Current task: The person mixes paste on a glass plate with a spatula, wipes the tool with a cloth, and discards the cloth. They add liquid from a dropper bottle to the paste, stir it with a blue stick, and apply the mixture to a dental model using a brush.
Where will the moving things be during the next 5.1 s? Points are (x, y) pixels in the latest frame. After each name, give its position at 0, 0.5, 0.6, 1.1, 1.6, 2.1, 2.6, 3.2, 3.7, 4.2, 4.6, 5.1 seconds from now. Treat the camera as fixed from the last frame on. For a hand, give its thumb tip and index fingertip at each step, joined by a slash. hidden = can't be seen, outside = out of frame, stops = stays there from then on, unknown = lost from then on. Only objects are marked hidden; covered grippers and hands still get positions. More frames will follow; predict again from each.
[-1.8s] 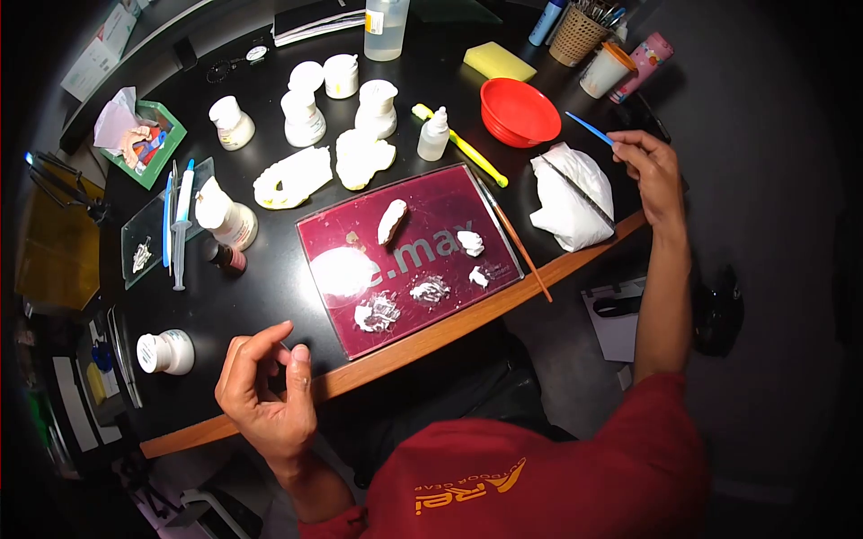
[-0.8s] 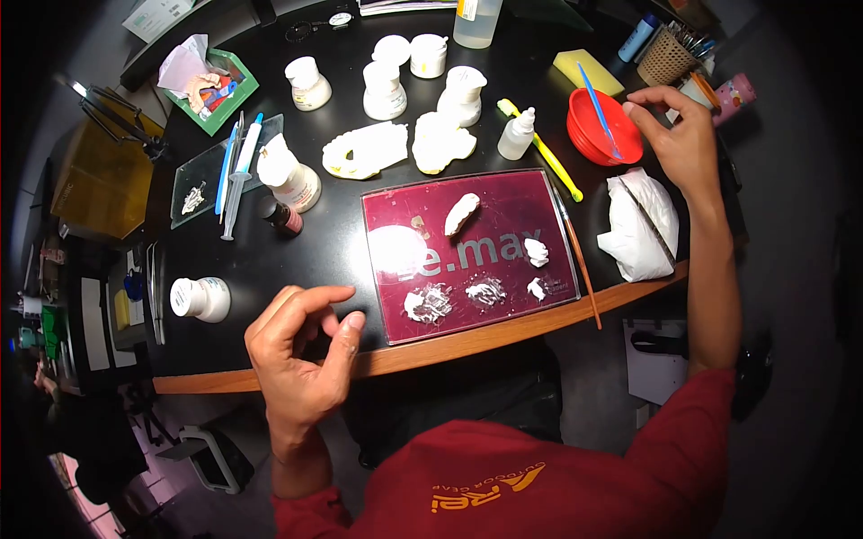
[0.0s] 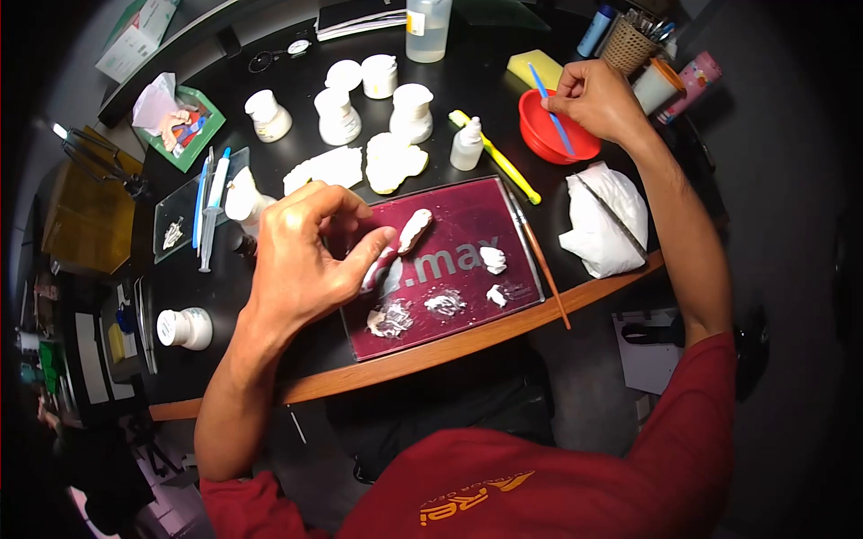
blue plastic stick: (552, 110) (564, 78) (581, 79) (584, 121) stops
small white dental model with teeth: (414, 229) (433, 235) (433, 235) (429, 235) (402, 239) (413, 255) (414, 257) (465, 254) (467, 285) (399, 223) (366, 217) (368, 217)
left hand: (387, 237)/(359, 221) (422, 265)/(391, 223) (425, 261)/(397, 214) (429, 238)/(421, 219) (400, 243)/(408, 201) (395, 258)/(408, 198) (402, 261)/(410, 202) (440, 271)/(430, 233) (430, 312)/(456, 225) (383, 266)/(397, 182) (362, 252)/(361, 183) (365, 253)/(359, 193)
right hand: (549, 101)/(565, 100) (560, 74)/(569, 74) (579, 67)/(587, 70) (577, 107)/(587, 109) (594, 178)/(605, 176) (442, 302)/(458, 275) (435, 302)/(457, 278) (490, 266)/(490, 241) (491, 287)/(487, 254) (620, 159)/(621, 157) (579, 175)/(579, 166) (619, 234)/(625, 228)

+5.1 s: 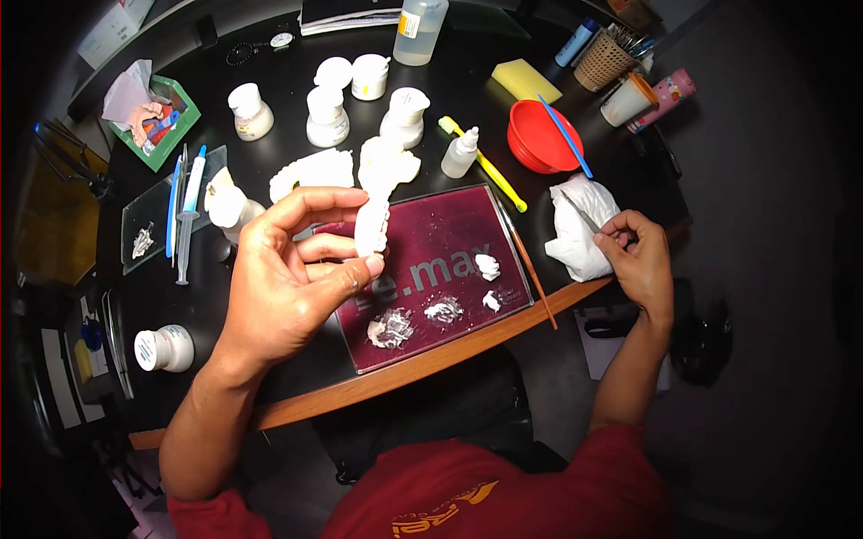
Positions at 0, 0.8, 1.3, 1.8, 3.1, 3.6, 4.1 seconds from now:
small white dental model with teeth: (372, 226) (359, 211) (369, 223) (380, 238) (384, 231) (377, 232) (370, 233)
fine brush with orange-brown handle: (531, 267) (531, 267) (531, 267) (534, 264) (660, 254) (561, 222) (481, 242)
left hand: (376, 265)/(366, 201) (357, 250)/(360, 182) (360, 265)/(366, 190) (381, 281)/(376, 207) (376, 275)/(385, 196) (381, 277)/(375, 198) (372, 273)/(366, 210)
right hand: (598, 240)/(603, 234) (592, 170)/(591, 170) (619, 175)/(619, 169) (553, 282)/(536, 271) (675, 254)/(674, 256) (525, 230)/(531, 201) (434, 254)/(429, 239)

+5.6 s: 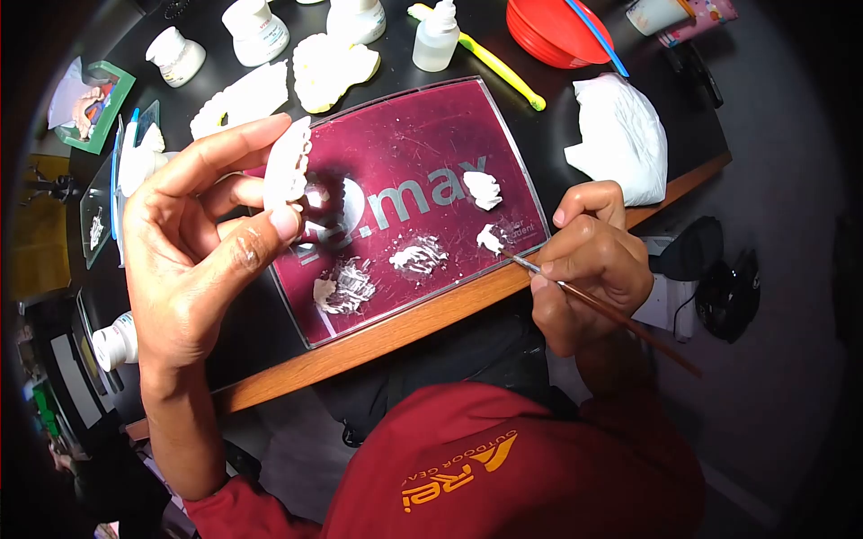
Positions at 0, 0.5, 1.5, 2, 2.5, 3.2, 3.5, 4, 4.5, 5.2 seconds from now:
small white dental model with teeth: (287, 164) (302, 177) (289, 175) (288, 173) (303, 187) (303, 184) (303, 186) (307, 194) (302, 184) (293, 180)
fine brush with orange-brown handle: (600, 309) (613, 296) (583, 241) (588, 259) (608, 277) (604, 296) (601, 294) (623, 270) (519, 197) (474, 267)
left hand: (281, 221)/(275, 126) (289, 234)/(300, 137) (282, 236)/(286, 131) (281, 238)/(282, 131) (292, 251)/(298, 138) (296, 243)/(294, 136) (300, 246)/(297, 138) (289, 267)/(311, 147) (287, 258)/(301, 138) (296, 248)/(288, 126)
right hand: (545, 272)/(559, 278) (552, 273)/(570, 267) (496, 199)/(505, 190) (494, 221)/(503, 213) (577, 244)/(562, 229) (551, 268)/(554, 269) (543, 268)/(547, 267) (572, 262)/(573, 244) (404, 221)/(376, 178) (394, 239)/(359, 240)

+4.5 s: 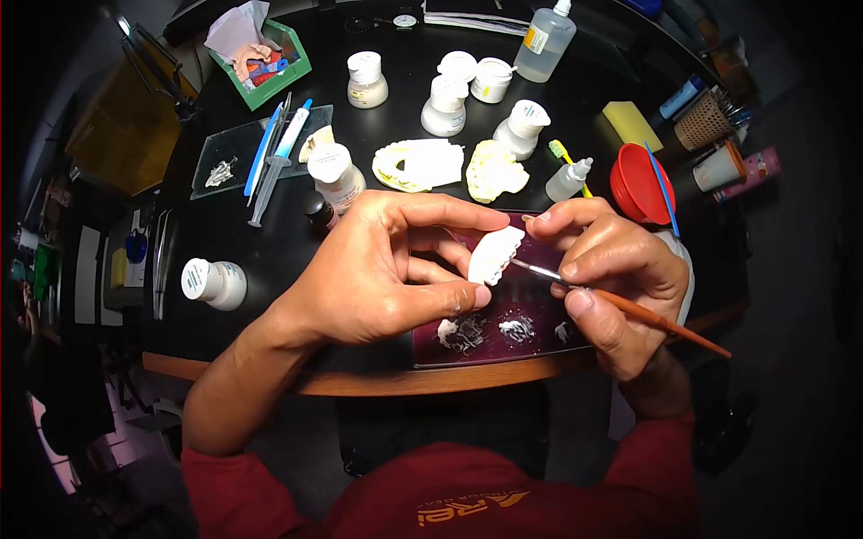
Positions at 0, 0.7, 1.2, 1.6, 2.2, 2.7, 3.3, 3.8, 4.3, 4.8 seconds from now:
fine brush with orange-brown handle: (622, 303) (587, 331) (587, 334) (588, 332) (585, 333) (583, 337) (587, 335) stops
right hand: (572, 300)/(571, 278) (541, 308)/(542, 302) (540, 312)/(538, 304) (539, 311)/(536, 297) (535, 311)/(533, 301) (536, 311)/(531, 304) (537, 308)/(539, 302) stops

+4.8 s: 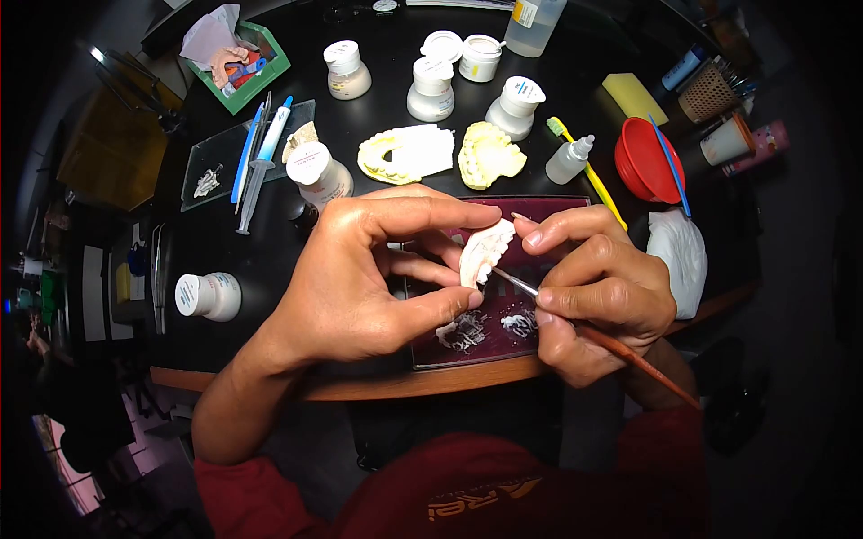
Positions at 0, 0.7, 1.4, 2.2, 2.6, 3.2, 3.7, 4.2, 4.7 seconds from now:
fine brush with orange-brown handle: (599, 337) (601, 337) (597, 336) (601, 340) (591, 340) (602, 327) (602, 329) (599, 331) (637, 366)
left hand: (466, 293)/(495, 217) (465, 300)/(494, 217) (469, 298)/(487, 230) (470, 292)/(488, 227) (461, 293)/(487, 224) (462, 297)/(489, 220) (466, 298)/(491, 222) (465, 298)/(491, 221) (459, 291)/(474, 210)
right hand: (545, 308)/(545, 302) (549, 305)/(548, 301) (541, 308)/(539, 301) (548, 309)/(546, 304) (536, 310)/(535, 303) (553, 308)/(547, 300) (549, 307)/(541, 300) (545, 308)/(537, 301) (604, 343)/(607, 340)

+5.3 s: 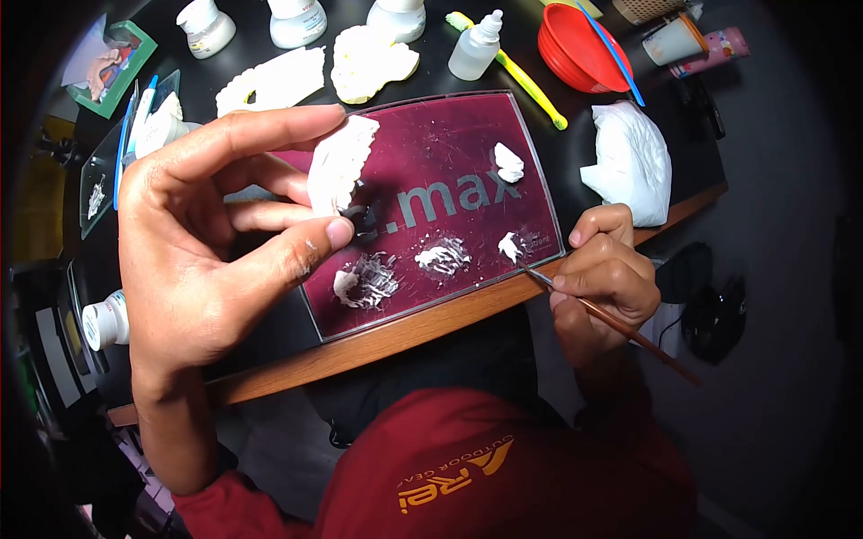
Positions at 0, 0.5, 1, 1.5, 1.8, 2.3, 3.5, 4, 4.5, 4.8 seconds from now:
small white dental model with teeth: (343, 164) (350, 175) (354, 192) (357, 207) (355, 209) hidden (358, 206) (356, 210) (360, 198) (347, 152)
fine brush with orange-brown handle: (608, 321) (614, 318) (524, 293) (521, 291) (515, 314) (506, 321) (509, 320) (512, 319) (707, 138) (712, 94)
left hand: (326, 232)/(328, 117) (336, 242)/(340, 129) (333, 252)/(357, 143) (344, 266)/(366, 163) (348, 265)/(368, 163) unknown
right hand: (558, 288)/(562, 289) (564, 297)/(574, 288) (458, 261)/(453, 251) (448, 260)/(451, 257) (434, 280)/(435, 273) (428, 289)/(427, 282) (432, 287)/(428, 284) (435, 285)/(432, 282) (639, 84)/(647, 79) (658, 67)/(659, 64)

